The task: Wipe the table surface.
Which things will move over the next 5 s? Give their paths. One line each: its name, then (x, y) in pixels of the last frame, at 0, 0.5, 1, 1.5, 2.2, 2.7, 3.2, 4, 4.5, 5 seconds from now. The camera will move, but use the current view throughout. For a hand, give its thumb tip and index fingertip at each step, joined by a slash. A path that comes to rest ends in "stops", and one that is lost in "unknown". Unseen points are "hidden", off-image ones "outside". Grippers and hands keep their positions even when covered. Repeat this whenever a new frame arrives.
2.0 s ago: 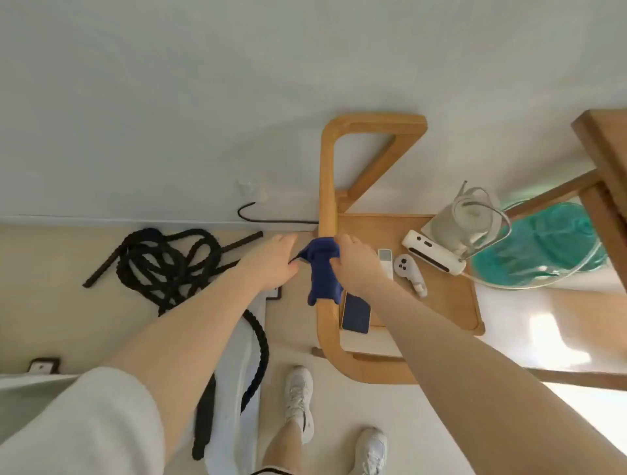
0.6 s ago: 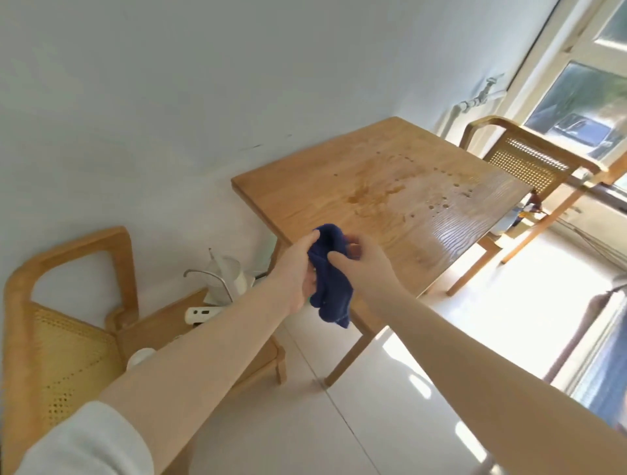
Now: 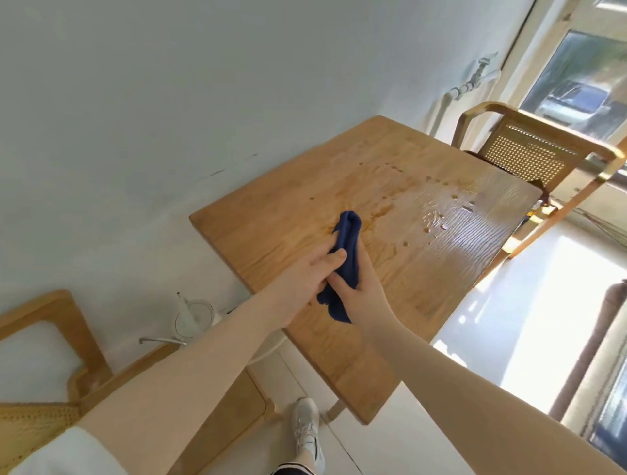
dark blue rag: (344, 265) (288, 203) (241, 215) (230, 216) (239, 215) (242, 223) (234, 220) (229, 201) (240, 198) (256, 187)
left hand: (345, 249)/(351, 235) (250, 232)/(231, 216) (254, 246)/(202, 217) (247, 254)/(199, 224) (253, 244)/(207, 226) (253, 245)/(201, 238) (256, 243)/(220, 242) (254, 244)/(205, 238) (255, 246)/(209, 238) (288, 222)/(236, 217)
right hand: (328, 266)/(338, 234) (293, 203)/(287, 176) (228, 237)/(225, 224) (223, 231)/(215, 224) (235, 231)/(224, 225) (244, 236)/(224, 237) (236, 230)/(219, 233) (226, 208)/(212, 204) (235, 209)/(225, 202) (254, 195)/(240, 191)

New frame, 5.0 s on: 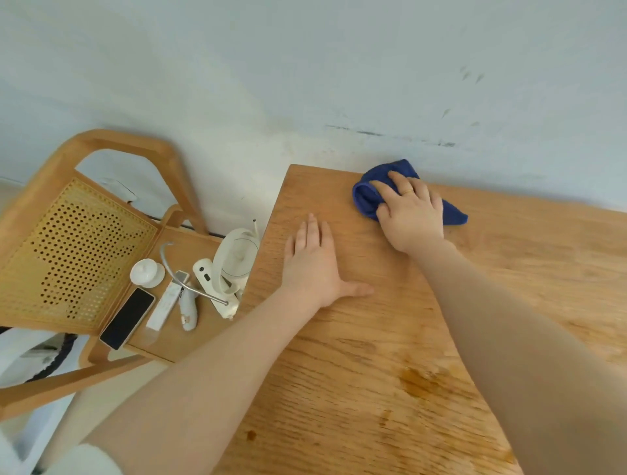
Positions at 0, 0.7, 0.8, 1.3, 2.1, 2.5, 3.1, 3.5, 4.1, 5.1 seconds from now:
dark blue rag: (397, 193) (390, 208) (386, 238) (394, 215) (404, 234) (417, 230) (446, 247) (458, 225) (460, 258) (482, 239)
left hand: (374, 288)/(323, 214) (371, 289)/(321, 213) (371, 286)/(321, 213) (371, 287)/(321, 214) (373, 285)/(321, 211) (372, 289)/(321, 215) (438, 291)/(378, 234) (444, 301)/(379, 232) stops
right hand: (381, 203)/(374, 180) (375, 224)/(362, 207) (375, 257)/(355, 233) (368, 226)/(366, 202) (378, 243)/(375, 218) (392, 241)/(385, 217) (432, 272)/(406, 243) (436, 240)/(423, 213) (451, 277)/(415, 251) (461, 247)/(447, 218)

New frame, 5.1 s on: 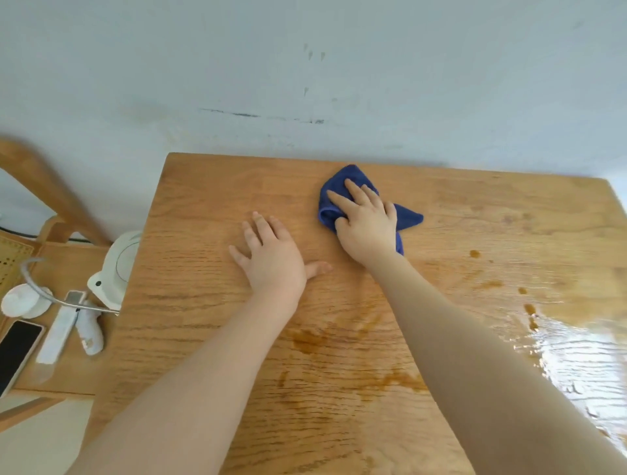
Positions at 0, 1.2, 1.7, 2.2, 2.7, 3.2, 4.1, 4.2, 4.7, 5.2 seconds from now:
dark blue rag: (358, 204) (410, 218) (416, 226) (425, 225) (453, 242) (454, 230) (467, 189) (470, 205) (481, 190) (488, 187)
left hand: (331, 261)/(267, 210) (378, 259)/(316, 215) (387, 269)/(313, 216) (387, 268)/(315, 215) (390, 266)/(368, 209) (435, 284)/(371, 213) (433, 285)/(370, 214) (433, 285)/(370, 215) (432, 283)/(379, 218) (502, 296)/(457, 222)
right hand: (341, 213)/(329, 190) (406, 238)/(375, 218) (411, 249)/(377, 226) (419, 249)/(387, 222) (458, 261)/(408, 237) (450, 249)/(415, 223) (453, 193)/(440, 172) (456, 216)/(443, 191) (466, 196)/(453, 175) (476, 197)/(459, 175)

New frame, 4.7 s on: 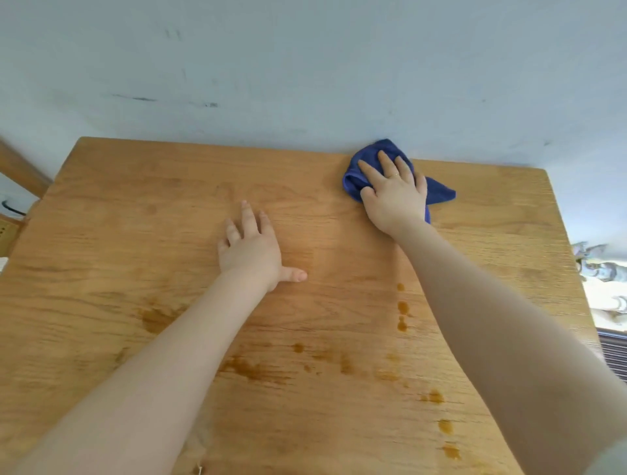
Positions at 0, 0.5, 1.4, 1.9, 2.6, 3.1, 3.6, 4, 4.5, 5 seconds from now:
dark blue rag: (386, 178) (395, 176) (422, 209) (421, 240) (450, 179) (463, 195) (495, 206) (526, 231) (549, 244) (561, 297)
left hand: (308, 273)/(262, 204) (376, 292)/(341, 210) (380, 301)/(350, 209) (380, 302)/(350, 210) (377, 300)/(350, 208) (379, 298)/(359, 219) (495, 298)/(447, 214) (492, 294)/(445, 214) stops
right hand: (366, 185)/(360, 162) (377, 185)/(366, 162) (402, 214)/(389, 193) (401, 256)/(387, 230) (430, 184)/(423, 160) (442, 206)/(430, 182) (478, 218)/(458, 196) (518, 249)/(486, 226) (545, 267)/(508, 239) (543, 321)/(512, 287)

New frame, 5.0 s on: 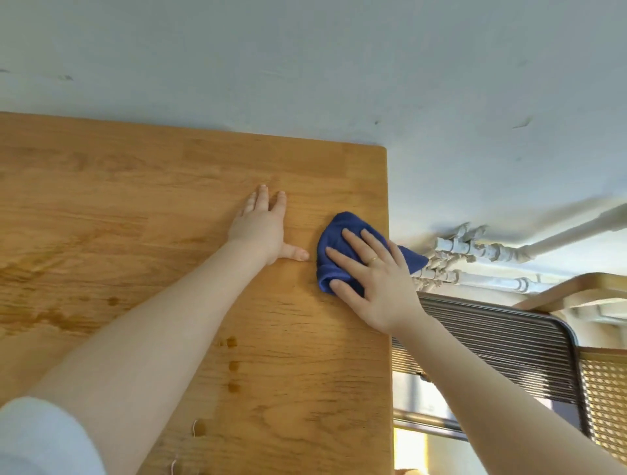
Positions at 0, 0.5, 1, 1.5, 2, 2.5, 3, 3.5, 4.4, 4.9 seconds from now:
dark blue rag: (359, 256) (355, 290) (344, 303) (325, 286) (321, 263) (307, 258) (304, 241) (295, 238) (250, 224) (235, 226)
left hand: (312, 253)/(281, 185) (313, 254)/(282, 184) (272, 299)/(262, 211) (251, 322)/(244, 214) (250, 320)/(229, 217) (250, 320)/(229, 216) (250, 320)/(229, 218) (211, 315)/(178, 226) (190, 324)/(159, 231) (172, 315)/(148, 230)
right hand: (334, 276)/(327, 249) (326, 304)/(325, 277) (311, 319)/(308, 287) (292, 295)/(296, 269) (287, 269)/(293, 242) (273, 264)/(282, 236) (276, 244)/(280, 218) (267, 246)/(264, 221) (222, 236)/(215, 213) (205, 236)/(203, 213)

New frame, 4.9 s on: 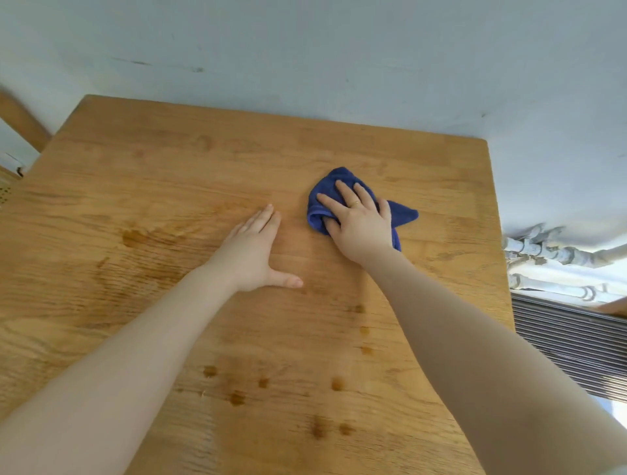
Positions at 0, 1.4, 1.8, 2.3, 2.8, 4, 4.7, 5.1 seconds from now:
dark blue rag: (351, 206) (268, 208) (247, 232) (232, 228) (227, 229) (174, 222) (172, 176) (157, 200)
left hand: (305, 281)/(278, 205) (205, 274)/(202, 187) (206, 272)/(200, 187) (207, 270)/(163, 192) (205, 269)/(164, 195) (117, 264)/(101, 177) (117, 264)/(98, 185) (116, 263)/(98, 184)
right hand: (325, 213)/(319, 193) (242, 216)/(241, 197) (220, 247)/(219, 230) (205, 246)/(202, 231) (200, 246)/(188, 222) (142, 232)/(147, 214) (144, 186)/(142, 166) (128, 219)/(124, 198)

